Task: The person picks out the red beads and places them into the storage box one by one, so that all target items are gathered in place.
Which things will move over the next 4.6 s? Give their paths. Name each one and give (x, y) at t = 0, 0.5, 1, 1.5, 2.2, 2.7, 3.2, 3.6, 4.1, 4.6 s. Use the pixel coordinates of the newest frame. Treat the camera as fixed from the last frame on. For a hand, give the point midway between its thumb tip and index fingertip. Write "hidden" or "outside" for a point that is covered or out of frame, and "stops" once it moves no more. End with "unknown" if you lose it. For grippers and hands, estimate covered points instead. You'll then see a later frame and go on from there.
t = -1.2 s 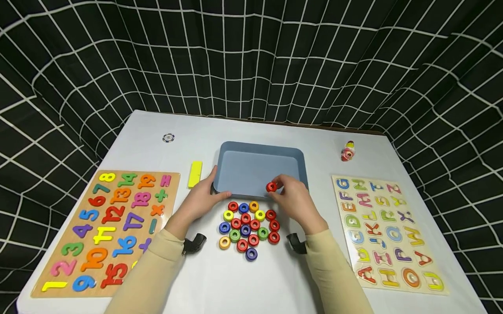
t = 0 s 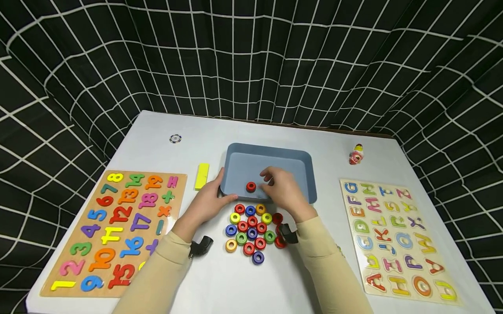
red ring bead: (277, 218) (277, 218) (278, 216) (282, 193) (263, 189) stops
red ring bead: (279, 229) (279, 229) (279, 229) (279, 229) (279, 229) (279, 229) (289, 229) (290, 220) (272, 179) (271, 179)
right hand: (265, 182) (285, 214) (282, 219) (283, 196) (271, 185) (289, 202) (292, 231) (293, 221) (276, 180) (278, 176)

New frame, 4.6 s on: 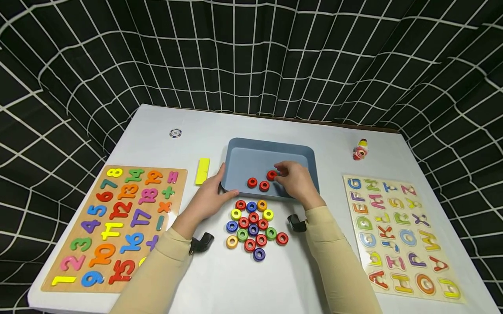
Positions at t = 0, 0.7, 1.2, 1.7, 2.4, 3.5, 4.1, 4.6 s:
red ring bead: (282, 238) (282, 238) (283, 237) (284, 231) (259, 169) stops
right hand: (280, 172) (286, 217) (284, 239) (288, 231) (263, 171) (269, 219) (270, 242) (270, 245)

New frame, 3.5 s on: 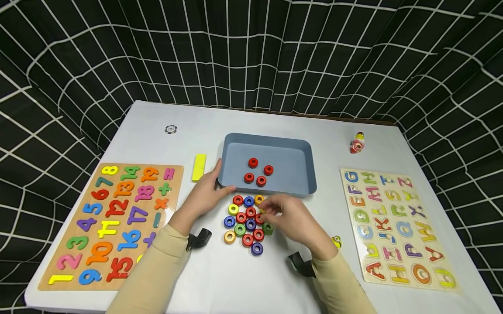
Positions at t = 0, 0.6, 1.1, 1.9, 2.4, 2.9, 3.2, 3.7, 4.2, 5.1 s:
red ring bead: (259, 235) (262, 236) (264, 237) (278, 177) stops
red ring bead: (259, 219) (259, 219) (259, 219) (259, 219) (259, 219) (259, 219) (259, 219) (260, 218) (264, 213) (284, 165)
right hand: (265, 214) (267, 237) (267, 240) (284, 178) (286, 178) (278, 192) (268, 221) (266, 221) (268, 215) (291, 165)

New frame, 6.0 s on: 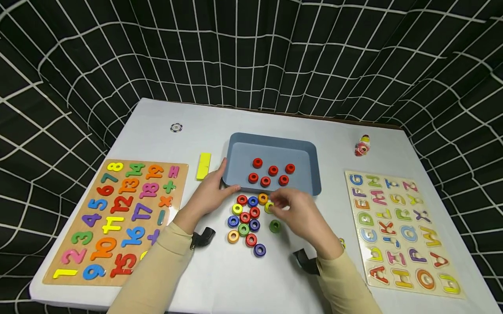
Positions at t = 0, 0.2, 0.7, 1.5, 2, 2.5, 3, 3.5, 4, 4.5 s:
red ring bead: (251, 240) (251, 240) (252, 241) (291, 186) stops
red ring bead: (255, 212) (255, 212) (255, 212) (255, 212) (255, 212) (255, 212) (253, 212) (252, 213) (277, 192) (297, 179)
right hand: (274, 205) (261, 235) (255, 242) (295, 186) (300, 185) (274, 199) (261, 213) (257, 214) (280, 194) (305, 176)

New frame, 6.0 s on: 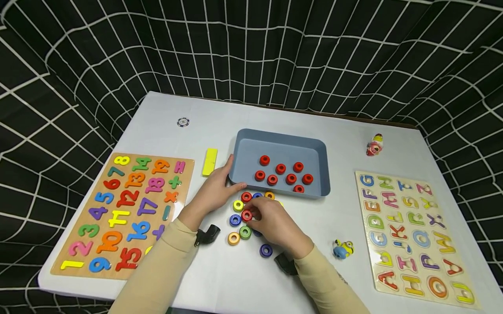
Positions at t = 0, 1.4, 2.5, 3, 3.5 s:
red ring bead: (247, 215) (279, 156) stops
red ring bead: (246, 197) (246, 197) (245, 197) (249, 198) (292, 154)
right hand: (251, 217) (284, 157) (254, 197) (255, 198) (297, 157)

